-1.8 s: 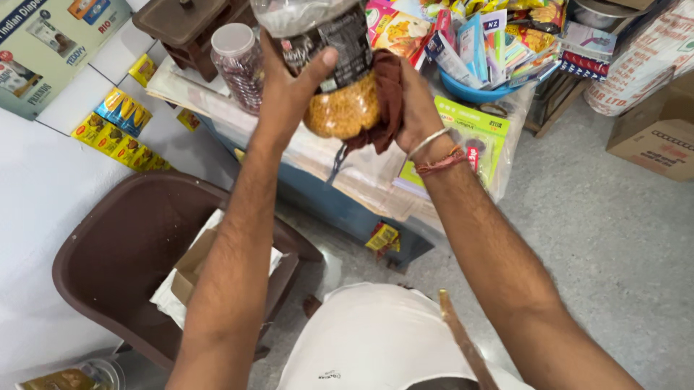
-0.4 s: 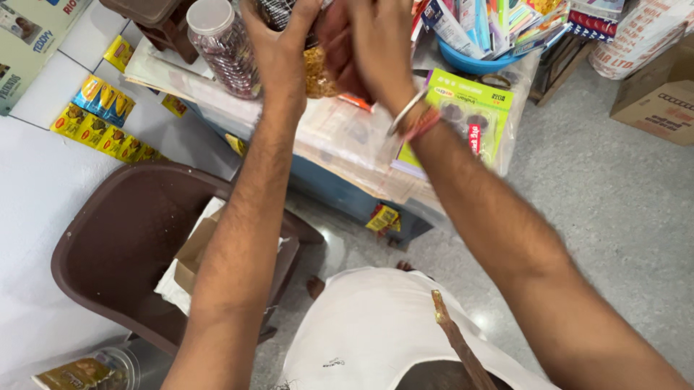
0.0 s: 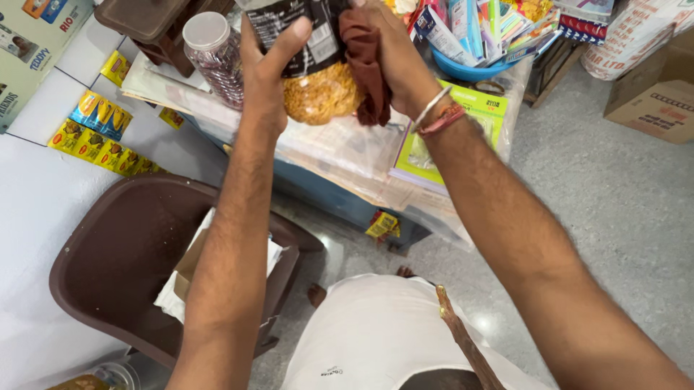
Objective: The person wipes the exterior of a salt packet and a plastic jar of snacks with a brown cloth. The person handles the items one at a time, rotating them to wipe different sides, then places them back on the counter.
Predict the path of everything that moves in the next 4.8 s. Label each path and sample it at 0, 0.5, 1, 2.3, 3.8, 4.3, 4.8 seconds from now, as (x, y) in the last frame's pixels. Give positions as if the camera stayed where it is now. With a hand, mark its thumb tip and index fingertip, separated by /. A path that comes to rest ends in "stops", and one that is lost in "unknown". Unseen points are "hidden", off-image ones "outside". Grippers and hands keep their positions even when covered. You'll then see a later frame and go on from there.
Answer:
clear plastic snack jar with black label: (304, 41) (307, 23) (306, 25) (270, 20) (272, 11) (285, 25) (263, 5)
brown cloth: (367, 67) (362, 55) (366, 35) (311, 44) (343, 60) (362, 78) (342, 86)
left hand: (297, 35)/outside (315, 25)/outside (300, 16)/outside (277, 29)/(264, 9) (294, 31)/(251, 3) (277, 36)/(271, 7) (248, 15)/outside
right hand: (362, 1)/(345, 5) outside outside (304, 15)/outside (339, 47)/outside (362, 24)/(347, 19) (348, 79)/(359, 66)

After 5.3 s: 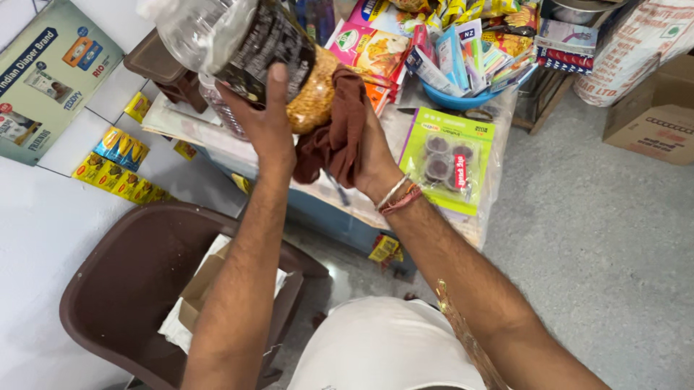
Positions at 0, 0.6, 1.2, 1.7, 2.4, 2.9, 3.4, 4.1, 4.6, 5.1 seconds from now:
clear plastic snack jar with black label: (252, 54) (282, 59) (263, 58) (284, 67) (254, 63) (238, 59) (251, 68) (255, 59) (307, 35) (315, 30)
brown cloth: (337, 132) (375, 109) (343, 102) (367, 124) (337, 123) (338, 124) (334, 128) (335, 129) (368, 106) (374, 99)
left hand: (276, 70)/(220, 67) (275, 87)/(278, 70) (307, 77)/(267, 51) (291, 103)/(280, 67) (219, 102)/(266, 73) (208, 113)/(271, 80) (225, 120)/(280, 95) (229, 97)/(277, 68) (298, 64)/(292, 29) (310, 54)/(305, 18)
right hand: (357, 91)/(322, 90) (398, 74)/(350, 66) (353, 73)/(371, 49) (374, 70)/(340, 79) (341, 102)/(336, 78) (341, 96)/(331, 73) (333, 110)/(330, 89) (340, 116)/(331, 97) (379, 70)/(373, 65) (394, 61)/(384, 51)

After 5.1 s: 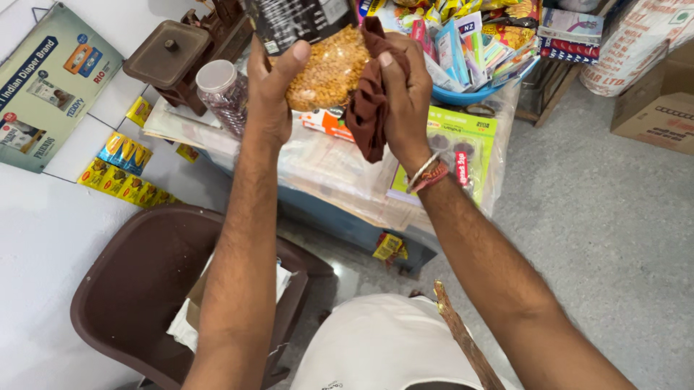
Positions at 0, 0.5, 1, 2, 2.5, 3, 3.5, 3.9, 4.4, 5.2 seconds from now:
clear plastic snack jar with black label: (307, 27) (335, 31) (304, 55) (272, 67) (269, 73) (259, 89) (235, 107) (201, 130) (175, 209) outside
brown cloth: (370, 95) (368, 118) (374, 119) (365, 117) (333, 155) (335, 144) (325, 163) (293, 176) (281, 211) (372, 365)
left hand: (302, 52)/(297, 15) (347, 64)/(308, 15) (340, 93)/(279, 56) (303, 104)/(260, 72) (315, 109)/(239, 80) (304, 128)/(232, 94) (278, 145)/(207, 106) (250, 166)/(167, 127) (233, 219)/(144, 219) outside
right hand: (389, 56)/(379, 47) (395, 57)/(341, 45) (389, 61)/(338, 58) (360, 68)/(329, 69) (345, 103)/(302, 114) (324, 107)/(329, 96) (288, 156)/(275, 79) (254, 172)/(239, 93) (243, 220)/(200, 158) outside/(285, 369)

